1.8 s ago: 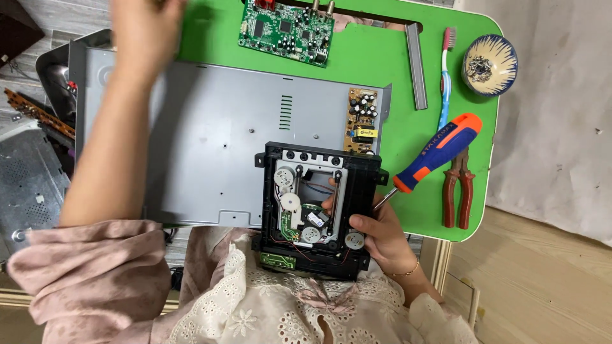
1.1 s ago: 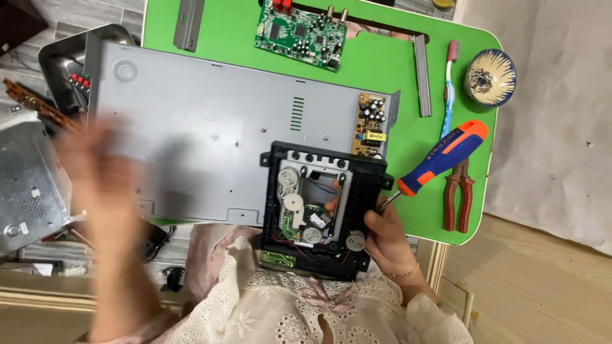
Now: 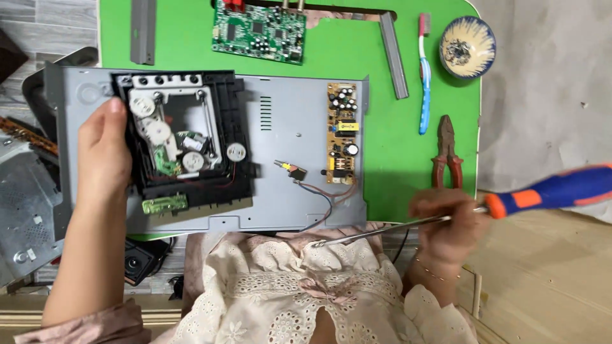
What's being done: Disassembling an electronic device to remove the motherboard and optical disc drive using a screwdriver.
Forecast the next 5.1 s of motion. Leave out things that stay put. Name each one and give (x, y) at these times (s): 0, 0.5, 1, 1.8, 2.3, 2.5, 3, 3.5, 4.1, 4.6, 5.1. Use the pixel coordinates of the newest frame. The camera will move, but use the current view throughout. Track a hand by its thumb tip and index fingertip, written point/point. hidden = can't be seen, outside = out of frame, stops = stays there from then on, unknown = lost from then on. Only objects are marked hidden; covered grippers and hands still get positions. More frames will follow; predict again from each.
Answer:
black optical disc drive mechanism: (186, 143) (248, 156) stops
blue and orange screwdriver: (490, 206) (509, 208) (451, 162) (412, 113) (408, 124) (409, 126) (424, 103) (427, 100) (437, 125) (417, 124) (452, 103)
flat grey metal bracket: (143, 29) (143, 29) (143, 29) (143, 29) (114, 0) (126, 5) (147, 16) (167, 15) (208, 2) (183, 36) (183, 36)
left hand: (115, 107)/(137, 109) (198, 99)/(185, 116) (163, 58)/(149, 60) (184, 37)/(185, 28) (151, 28)/(134, 4) (162, 41)/(140, 11) (168, 27)/(158, 8) (173, 30)/(164, 11) (213, 38)/(209, 19) (262, 105)/(256, 101) (230, 87)/(247, 80)
right hand: (470, 205)/(434, 205) (498, 199)/(459, 199) (429, 114)/(444, 98) (386, 78)/(385, 73) (381, 90)/(375, 83) (381, 94)/(375, 86) (402, 74)/(396, 69) (401, 67)/(398, 69) (411, 90)/(408, 82) (381, 91)/(386, 81) (422, 57)/(406, 62)

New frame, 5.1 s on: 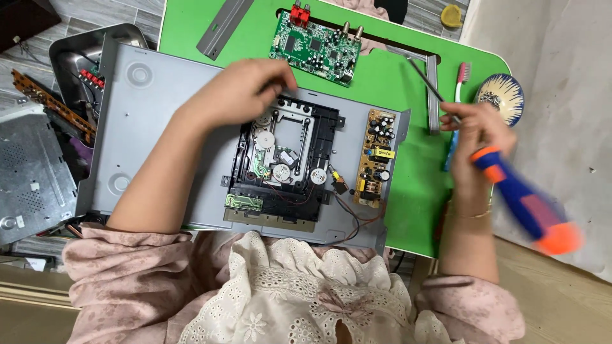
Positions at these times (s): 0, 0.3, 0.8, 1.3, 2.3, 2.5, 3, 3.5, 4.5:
blue and orange screwdriver: (485, 155) (476, 89) (371, 47) (366, 42) (382, 41) (374, 40) (378, 38) (389, 42) (382, 44)
right hand: (467, 107)/(447, 107) (421, 56)/(397, 86) (306, 31)/(318, 78) (300, 26)/(312, 72) (318, 23)/(322, 70) (310, 21)/(318, 72) (315, 20)/(324, 72) (328, 21)/(332, 73) (310, 32)/(321, 71)

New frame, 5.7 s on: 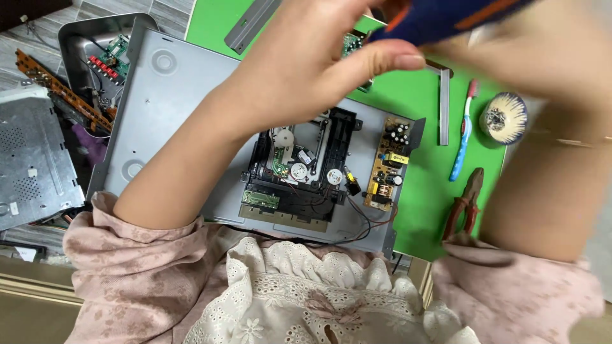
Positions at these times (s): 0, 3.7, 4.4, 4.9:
blue and orange screwdriver: (378, 36) hidden hidden (436, 172)
left hand: (415, 61)/(404, 20) (353, 54)/(340, 52) (357, 59)/(358, 49) (400, 165)/(407, 167)

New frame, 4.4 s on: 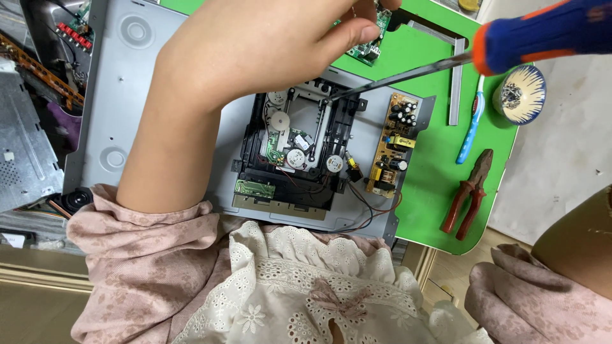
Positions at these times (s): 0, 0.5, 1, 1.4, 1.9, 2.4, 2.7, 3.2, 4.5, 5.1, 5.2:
black optical disc drive mechanism: (296, 149) (296, 149) (296, 149) (296, 149) (296, 149) (296, 149) (296, 149) (298, 135) (317, 156) (311, 146) (310, 146)
blue and orange screwdriver: hidden (445, 156) (350, 238) (341, 237) (330, 235) (383, 224) (434, 180) (416, 163) (421, 157) stops
left hand: (365, 24)/(366, 13) (408, 148)/(415, 150) (314, 231)/(322, 224) (307, 234)/(316, 223) (313, 235)/(306, 227) (282, 207)/(286, 182) (253, 141)/(229, 91) (247, 123)/(241, 111) (288, 164)/(269, 97) (264, 166)/(259, 97) (263, 165)/(259, 96)

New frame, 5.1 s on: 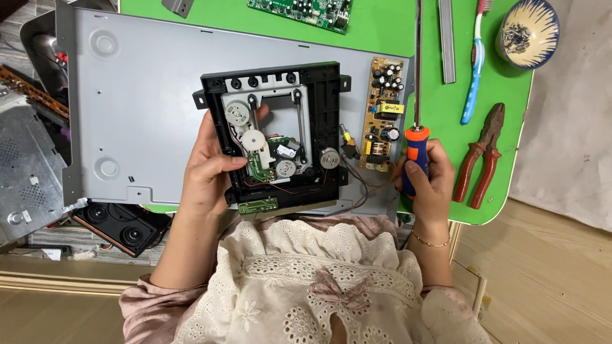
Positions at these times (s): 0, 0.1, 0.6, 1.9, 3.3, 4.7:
black optical disc drive mechanism: (277, 140) (277, 140) (278, 146) (286, 149) stops
blue and orange screwdriver: (417, 134) (418, 134) (447, 137) (442, 139) stops
left hand: (244, 167)/(229, 97) (243, 166)/(230, 96) (248, 151)/(227, 90) (262, 159)/(245, 91) (276, 174)/(254, 92) (250, 222)/(233, 142)
right hand: (409, 162)/(409, 154) (410, 162)/(414, 152) (432, 164)/(457, 156) (313, 201)/(317, 177) (345, 163)/(340, 141) (336, 183)/(352, 155)

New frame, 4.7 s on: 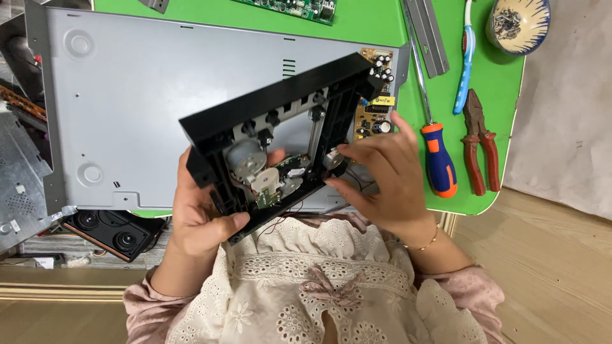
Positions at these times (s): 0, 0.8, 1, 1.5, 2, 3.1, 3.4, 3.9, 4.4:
left hand: (241, 223)/(216, 142) (243, 210)/(220, 130) (242, 209)/(218, 125) (244, 211)/(223, 129) (246, 214)/(231, 135) (247, 197)/(252, 133) (248, 188)/(228, 123) (252, 196)/(243, 141) (249, 207)/(245, 150)
right hand: (327, 179)/(342, 150) (329, 165)/(339, 152) (327, 166)/(337, 150) (334, 171)/(343, 159) (337, 172)/(344, 161) (337, 172)/(339, 156) (332, 170)/(338, 151) (333, 174)/(338, 157) (326, 180)/(329, 155)

